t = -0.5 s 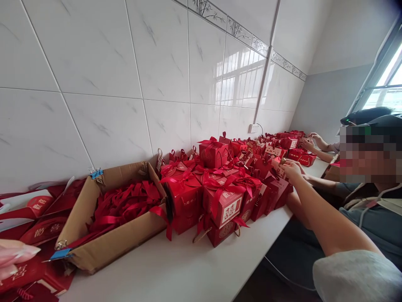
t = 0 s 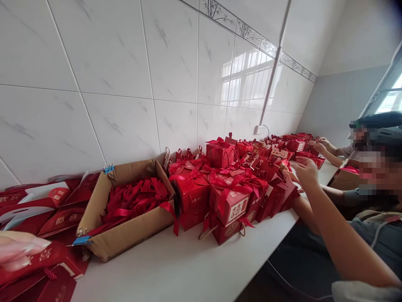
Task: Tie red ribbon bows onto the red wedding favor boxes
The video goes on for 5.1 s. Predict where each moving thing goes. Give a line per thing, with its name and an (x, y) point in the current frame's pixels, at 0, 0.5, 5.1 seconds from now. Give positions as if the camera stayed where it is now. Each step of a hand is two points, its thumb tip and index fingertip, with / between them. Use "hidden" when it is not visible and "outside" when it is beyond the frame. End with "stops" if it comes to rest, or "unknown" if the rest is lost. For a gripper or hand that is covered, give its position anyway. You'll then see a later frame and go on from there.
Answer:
small red favor box with cord handle: (44, 275) (44, 275) outside
right hand: (290, 161)/(291, 158) (220, 267)/(214, 270) outside

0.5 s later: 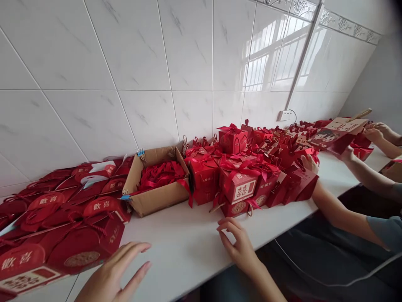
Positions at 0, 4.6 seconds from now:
left hand: (142, 269)/(142, 250) (101, 250)/(94, 245)
right hand: (224, 233)/(218, 233) outside

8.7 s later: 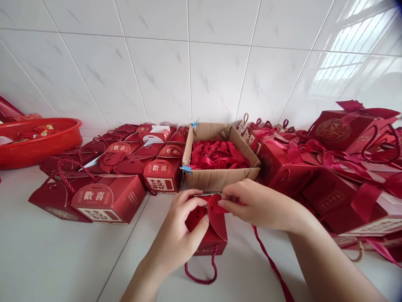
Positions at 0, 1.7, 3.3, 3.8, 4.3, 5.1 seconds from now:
small red favor box with cord handle: (206, 225) (228, 220) (236, 235) (223, 224) (233, 228) (233, 228)
red satin ribbon: (259, 239) (318, 178) (243, 213) (198, 176) (209, 191) (224, 190)
left hand: (206, 214)/(210, 209) (224, 209)/(219, 194) (213, 195)/(206, 199) (167, 111)/(176, 116) unknown
right hand: (222, 203)/(242, 211) outside (240, 206)/(250, 208) (253, 214)/(249, 214) (277, 184)/(261, 191) (312, 141)/(297, 137)

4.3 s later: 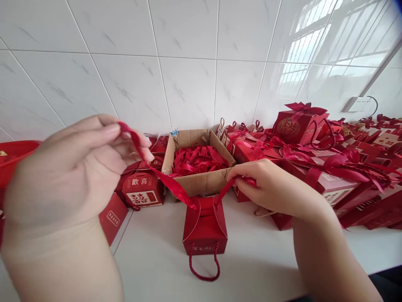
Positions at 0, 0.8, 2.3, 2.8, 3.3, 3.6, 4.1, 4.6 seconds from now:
red satin ribbon: (185, 197) (189, 194) (208, 185) (211, 188) (222, 178) (229, 181) (233, 175) (250, 140)
right hand: (243, 182)/(232, 190) (258, 143)/(247, 141) (250, 143)/(247, 129) (248, 143)/(249, 132) (265, 133)/(267, 123) (267, 132)/(270, 124) (264, 131)/(263, 120) (255, 142)/(247, 142)

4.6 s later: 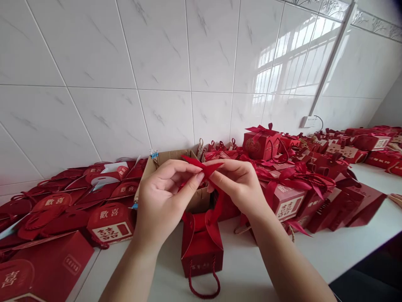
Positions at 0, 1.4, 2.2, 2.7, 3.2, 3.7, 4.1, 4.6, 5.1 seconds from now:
small red favor box with cord handle: (202, 245) (202, 245) (202, 245) (202, 245) (202, 245) (202, 245) (202, 245) (200, 269) (202, 264)
red satin ribbon: (204, 170) (202, 185) (202, 180) (202, 207) (203, 227) (205, 232) (206, 239) (200, 235) (202, 236)
left hand: (204, 176)/(201, 173) (199, 177)/(201, 188) (197, 195)/(199, 189) (148, 217)/(150, 199) (129, 242)/(131, 234) (137, 262)/(133, 261) (180, 235)/(177, 228) (189, 236)/(184, 225) (190, 230)/(179, 248)
right hand: (206, 172)/(202, 173) (210, 181)/(207, 186) (217, 172)/(210, 171) (250, 205)/(243, 203) (293, 236)/(277, 230) (289, 240)/(285, 239) (240, 251)/(234, 248) (211, 232)/(225, 241) (215, 227)/(230, 238)

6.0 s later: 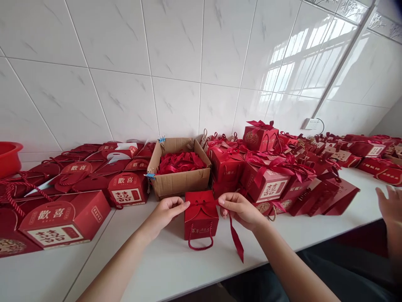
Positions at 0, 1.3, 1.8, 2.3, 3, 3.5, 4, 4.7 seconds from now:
red satin ribbon: (203, 206) (204, 198) (197, 203) (193, 205) (195, 202) (198, 202) (198, 203) (198, 208)
left hand: (191, 201)/(180, 212) (205, 195)/(207, 198) (191, 205)/(185, 217) (189, 209)/(180, 216) (199, 181)/(200, 184) (197, 206)/(195, 209) (197, 204)/(198, 209) (195, 210)/(196, 212)
right hand: (219, 201)/(220, 208) (206, 205)/(204, 204) (203, 201)/(202, 208) (201, 205)/(197, 206) (197, 206)/(200, 219) (199, 205)/(201, 206) (202, 204)/(202, 205) (201, 211)/(198, 209)

